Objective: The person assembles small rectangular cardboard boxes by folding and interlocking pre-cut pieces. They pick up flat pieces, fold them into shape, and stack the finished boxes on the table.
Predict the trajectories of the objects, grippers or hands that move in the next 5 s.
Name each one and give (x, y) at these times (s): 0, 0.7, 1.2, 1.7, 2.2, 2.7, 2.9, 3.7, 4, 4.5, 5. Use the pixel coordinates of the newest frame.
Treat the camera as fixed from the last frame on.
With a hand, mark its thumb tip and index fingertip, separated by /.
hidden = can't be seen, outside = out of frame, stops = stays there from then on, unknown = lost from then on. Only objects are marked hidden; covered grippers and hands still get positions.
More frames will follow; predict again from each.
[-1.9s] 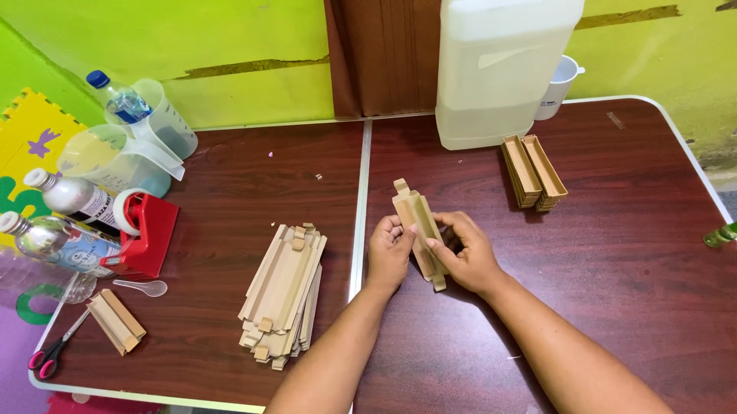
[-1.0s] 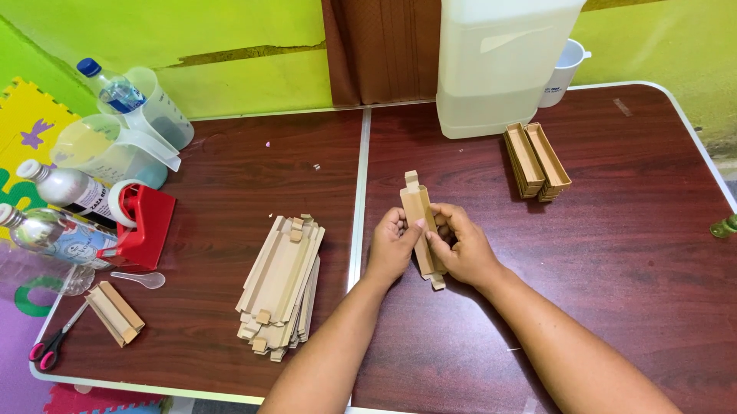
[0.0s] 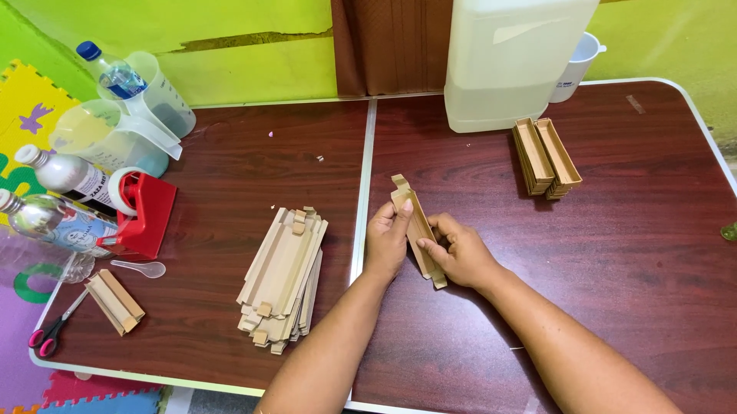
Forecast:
narrow folded cardboard box: (417, 232) (409, 228) (408, 228) (412, 226) (414, 223) (415, 222) (414, 221) (404, 208) (407, 203) (390, 199) (392, 199)
left hand: (404, 200)/(406, 217) (398, 201)/(401, 206) (394, 205)/(398, 205) (394, 203)/(402, 199) (402, 204)/(407, 198) (412, 205)/(413, 200) (411, 205)/(412, 200) (399, 198)/(403, 192) (406, 201)/(413, 195) (381, 193)/(390, 186) (386, 195)/(394, 188)
right hand: (421, 242)/(419, 227) (418, 241)/(410, 216) (418, 243)/(408, 211) (421, 242)/(410, 208) (425, 243)/(414, 205) (422, 237)/(415, 206) (416, 251)/(414, 205) (423, 248)/(418, 210) (422, 243)/(418, 213) (420, 249)/(425, 225) (428, 235)/(431, 229)

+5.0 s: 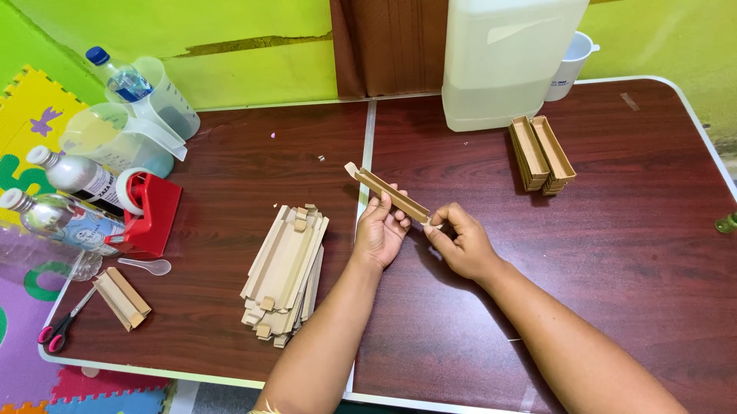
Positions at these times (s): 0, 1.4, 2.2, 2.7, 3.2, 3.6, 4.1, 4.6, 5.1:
narrow folded cardboard box: (391, 195) (403, 194) (402, 194) (403, 203) (401, 215) (428, 236) (425, 240) stops
left hand: (386, 192)/(394, 185) (401, 196)/(412, 192) (401, 195)/(412, 192) (392, 193)/(410, 192) (389, 195)/(408, 193) (423, 213)/(439, 216) (427, 213)/(442, 218) (426, 209)/(443, 220) (432, 213)/(444, 222)
right hand: (427, 230)/(430, 224) (423, 232)/(429, 229) (423, 231)/(420, 233) (416, 249)/(418, 249) (414, 254)/(412, 223) (443, 214)/(440, 195) (440, 217)/(443, 194) (439, 216)/(437, 202) (438, 218)/(441, 187)

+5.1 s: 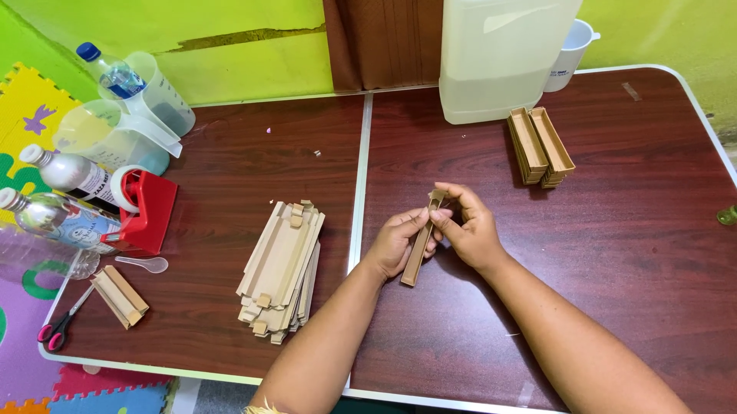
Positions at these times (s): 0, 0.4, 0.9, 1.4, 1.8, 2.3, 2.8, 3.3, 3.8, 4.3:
right hand: (434, 214)/(437, 182) (433, 214)/(428, 194) (449, 206)/(430, 195) (438, 214)/(428, 197) (440, 212)/(429, 200) (438, 213)/(427, 200) (441, 211)/(429, 202) (441, 210)/(431, 201) (442, 209)/(431, 196) (434, 208)/(423, 196)

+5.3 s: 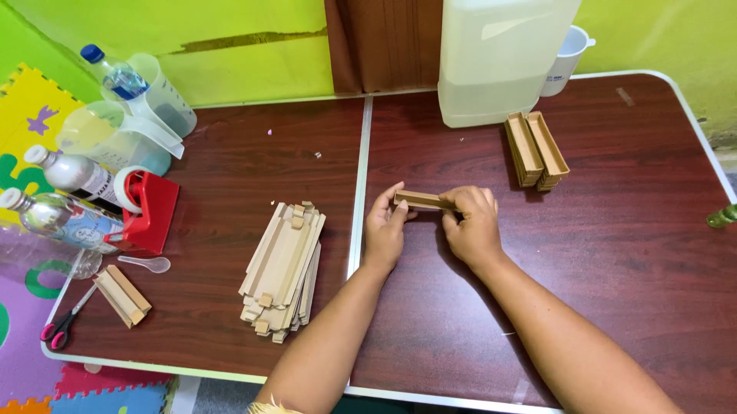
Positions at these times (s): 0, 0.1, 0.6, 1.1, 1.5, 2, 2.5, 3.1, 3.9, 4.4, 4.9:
narrow folded cardboard box: (428, 201) (430, 201) (429, 204) (435, 208) (435, 206) (437, 206) (443, 196) (430, 194) (416, 196) stops
left hand: (405, 202)/(402, 182) (403, 205)/(398, 181) (397, 207)/(405, 199) (398, 213)/(403, 200) (395, 214)/(402, 193) (400, 210)/(408, 194) (407, 212)/(401, 183) (387, 202)/(393, 190) (375, 202)/(376, 185) (373, 197)/(371, 178) (375, 198)/(381, 184)
right hand: (448, 214)/(442, 202) (451, 215)/(443, 203) (454, 213)/(447, 195) (451, 210)/(462, 183) (450, 209)/(456, 191) (450, 214)/(456, 188) (459, 201)/(479, 173) (461, 199)/(470, 168) (454, 203)/(454, 186) (454, 202)/(454, 180) (447, 211)/(449, 191)

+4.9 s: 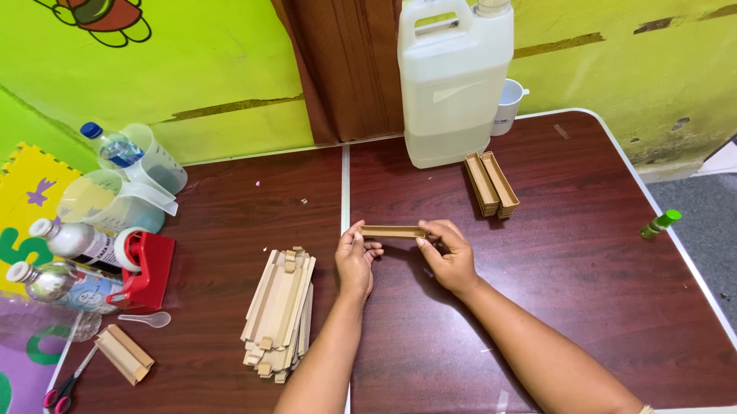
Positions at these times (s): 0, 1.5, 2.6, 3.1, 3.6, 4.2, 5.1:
narrow folded cardboard box: (393, 231) (477, 176) stops
left hand: (356, 233)/(361, 220) (368, 237)/(368, 226) (388, 255)/(386, 244) (303, 296)/(289, 290) (298, 298)/(290, 296) (287, 300)/(289, 297) (283, 302)/(280, 297)
right hand: (419, 241)/(419, 224) (468, 200)/(475, 194) (419, 250)/(415, 234) stops

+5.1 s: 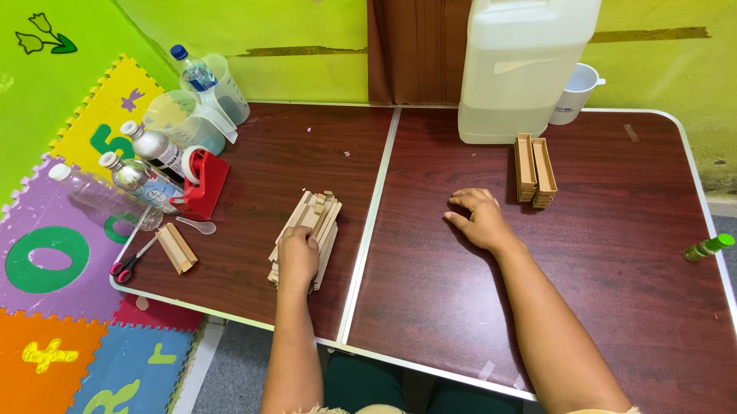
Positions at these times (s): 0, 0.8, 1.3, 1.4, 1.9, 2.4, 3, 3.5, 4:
flat pre-cut cardboard piece: (303, 223) (453, 199) (453, 199) (450, 195) (444, 188) (439, 194) (432, 192) (437, 197) (442, 206)
left hand: (312, 239)/(310, 234) (433, 209)/(440, 211) (436, 210)/(442, 210) (429, 207)/(437, 200) (430, 192)/(421, 172) (414, 182)/(420, 178) (413, 181)/(416, 180) (424, 185)/(420, 179) (430, 192)/(428, 188)
right hand: (448, 216)/(449, 202) (478, 187)/(467, 180) (456, 209)/(460, 186) (465, 205)/(460, 188) (463, 202)/(463, 190) (462, 205)/(457, 191) (449, 208)/(444, 202) (444, 212)/(443, 207) (450, 206)/(453, 212)

